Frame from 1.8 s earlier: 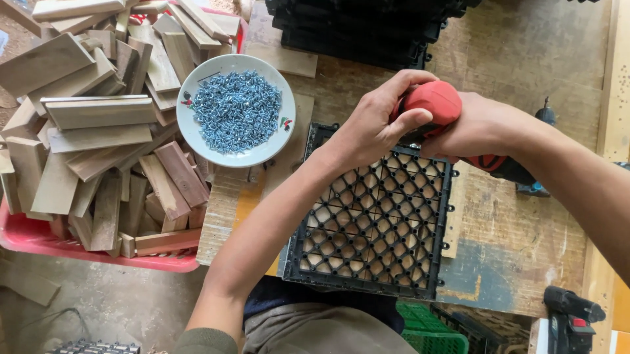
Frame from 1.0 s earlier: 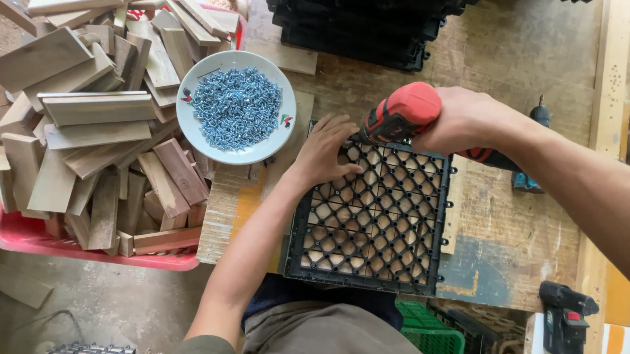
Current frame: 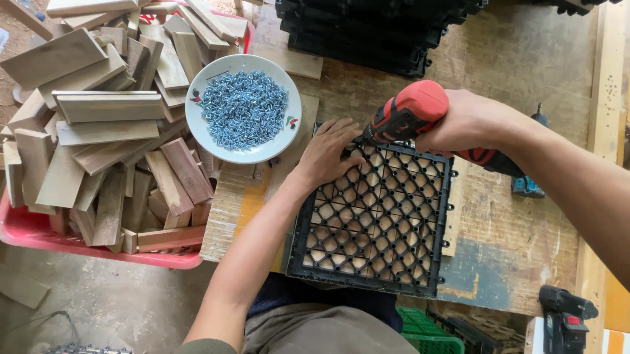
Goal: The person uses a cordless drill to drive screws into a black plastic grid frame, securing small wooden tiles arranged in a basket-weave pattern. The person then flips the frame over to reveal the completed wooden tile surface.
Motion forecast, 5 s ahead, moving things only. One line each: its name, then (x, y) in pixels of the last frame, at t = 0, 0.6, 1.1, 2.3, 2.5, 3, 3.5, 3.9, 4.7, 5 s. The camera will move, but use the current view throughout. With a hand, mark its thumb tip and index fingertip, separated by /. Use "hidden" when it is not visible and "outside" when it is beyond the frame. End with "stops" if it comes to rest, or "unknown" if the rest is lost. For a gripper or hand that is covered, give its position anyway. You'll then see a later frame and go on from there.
red and black cordless drill: (418, 114) (447, 202) (415, 256) (395, 323) (395, 343) (368, 315) (411, 312) (437, 169) (433, 157) (435, 156)
left hand: (366, 161)/(362, 132) (369, 144)/(375, 136) (375, 168)/(386, 173) (460, 343)/(452, 335) outside (434, 300)/(418, 312) (415, 285)/(397, 241) (385, 185)/(351, 133) stops
right hand: (416, 149)/(427, 143) (422, 214)/(429, 206) (393, 264)/(368, 261) (382, 292)/(376, 283) (391, 329)/(377, 325) (370, 278)/(366, 279) (368, 303)/(373, 298) (416, 203)/(424, 192) (423, 189)/(435, 177) (422, 188)/(432, 179)

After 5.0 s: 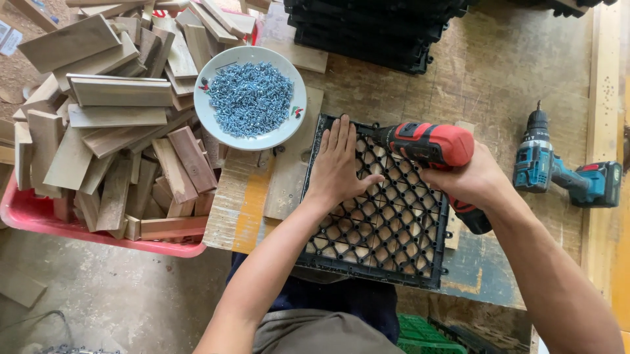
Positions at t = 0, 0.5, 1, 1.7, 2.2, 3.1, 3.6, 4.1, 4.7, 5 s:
red and black cordless drill: (433, 148) (435, 148) (428, 123) (425, 117) (418, 103) stops
right hand: (421, 178)/(431, 171) (423, 179)/(432, 176) (415, 157)/(429, 156) (403, 150)/(425, 153) (404, 135)/(418, 136) (422, 136)/(419, 135) (426, 135)/(419, 134) (425, 141)/(423, 140) (427, 135)/(418, 133) (422, 138)/(419, 136)

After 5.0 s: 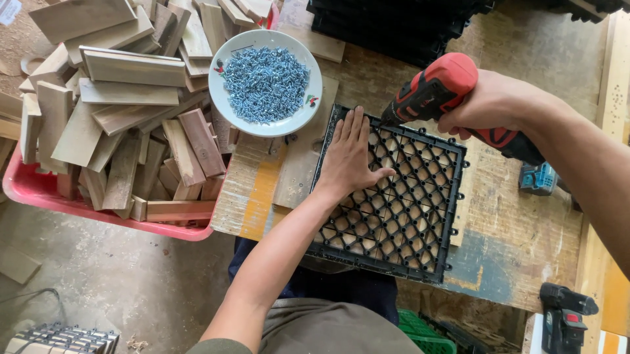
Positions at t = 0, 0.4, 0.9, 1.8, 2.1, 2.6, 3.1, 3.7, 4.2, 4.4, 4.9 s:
red and black cordless drill: (442, 93) (444, 93) (442, 95) (443, 98) (444, 99) (453, 101) (452, 111) (448, 114) (438, 92) (441, 96) (434, 96)
left hand: (396, 173)/(366, 116) (396, 174)/(367, 116) (396, 174)/(366, 115) (396, 173)/(366, 116) (396, 173)/(367, 116) (397, 174)/(367, 115) (397, 173)/(368, 116) (394, 170)/(370, 118) (429, 128)/(431, 103) (430, 122)/(426, 104) (433, 126)/(423, 111)
right hand: (444, 131)/(441, 128) (446, 131)/(446, 130) (448, 131)/(445, 130) (448, 135)/(442, 131) (448, 136)/(441, 130) (452, 137)/(453, 139) (450, 146)/(459, 149) (422, 142)/(450, 130) (420, 123)/(442, 83) (426, 120)/(442, 75) (449, 129)/(445, 105)

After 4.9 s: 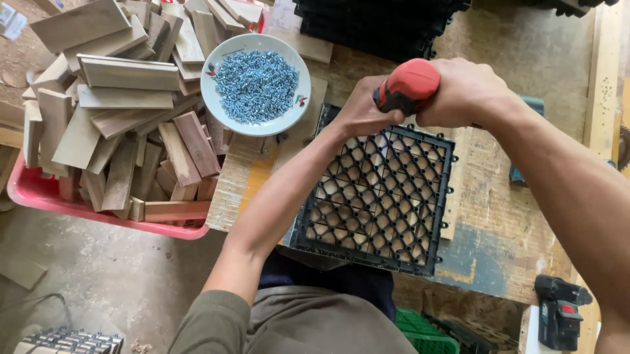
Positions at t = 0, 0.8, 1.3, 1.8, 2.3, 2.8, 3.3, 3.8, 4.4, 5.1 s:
red and black cordless drill: (411, 88) (412, 84) (412, 84) (418, 79) (408, 80) (412, 79) (406, 78) (405, 76) stops
left hand: (409, 116)/(403, 104) (410, 111)/(399, 104) (411, 110)/(401, 102) (415, 109)/(404, 100) (410, 106)/(401, 98) stops
right hand: (426, 119)/(423, 96) (426, 117)/(426, 97) (426, 118)/(424, 93) (428, 117)/(428, 92) (423, 112)/(418, 90) (426, 113)/(422, 89) (420, 112)/(414, 85) stops

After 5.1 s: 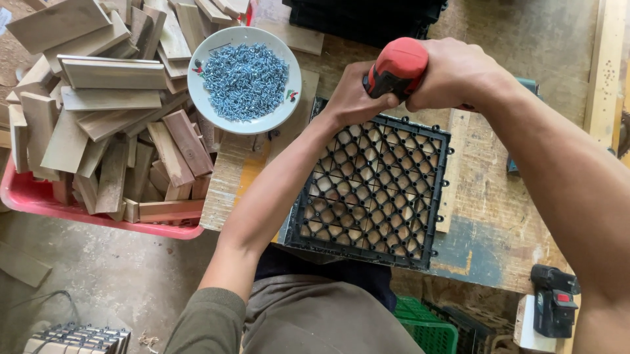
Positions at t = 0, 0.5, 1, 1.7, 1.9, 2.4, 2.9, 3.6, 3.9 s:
red and black cordless drill: (400, 69) (402, 64) (462, 98) (463, 211) (450, 231) (433, 236) (392, 180) (392, 182) (400, 184)
small metal screw: hidden hidden hidden (365, 153) (368, 172) (361, 166) hidden hidden hidden
left hand: (400, 101)/(396, 89) (402, 97)/(394, 86) (323, 94)/(339, 88) (364, 158)/(371, 140) (364, 176)/(371, 161) (359, 172)/(364, 163) (347, 74)/(341, 100) (253, 81)/(251, 80) (249, 80)/(254, 82)
right hand: (415, 106)/(410, 80) (419, 104)/(416, 78) (457, 134)/(456, 104) (414, 227)/(435, 207) (431, 248)/(429, 224) (415, 246)/(419, 221) (376, 180)/(380, 174) (376, 182)/(379, 177) (378, 189)/(379, 184)

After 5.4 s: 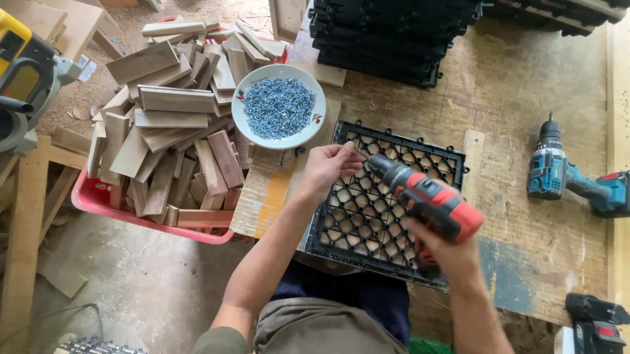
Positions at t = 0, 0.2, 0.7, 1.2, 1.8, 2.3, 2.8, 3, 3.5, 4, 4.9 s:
red and black cordless drill: (429, 205) (462, 153) (433, 103) (410, 90) (414, 99) (412, 86) (490, 133) (472, 169) (484, 186) (502, 189) (502, 189)
left hand: (354, 144)/(354, 150) (383, 179)/(360, 138) (384, 182)/(368, 144) (384, 183)/(367, 144) (384, 183)/(367, 147) (384, 184)/(367, 146) (360, 163)/(344, 134) (337, 139)/(335, 123) (346, 139)/(340, 124) (352, 133)/(343, 129) (348, 122)/(347, 123)
right hand: (406, 215)/(422, 193) (443, 180)/(450, 167) (441, 138)/(441, 126) (430, 125)/(416, 112) (417, 131)/(428, 112) (418, 124)/(431, 109) (485, 167)/(487, 127) (480, 188)/(488, 150) (486, 207)/(498, 175) (432, 175)/(452, 150) (448, 165)/(462, 145)

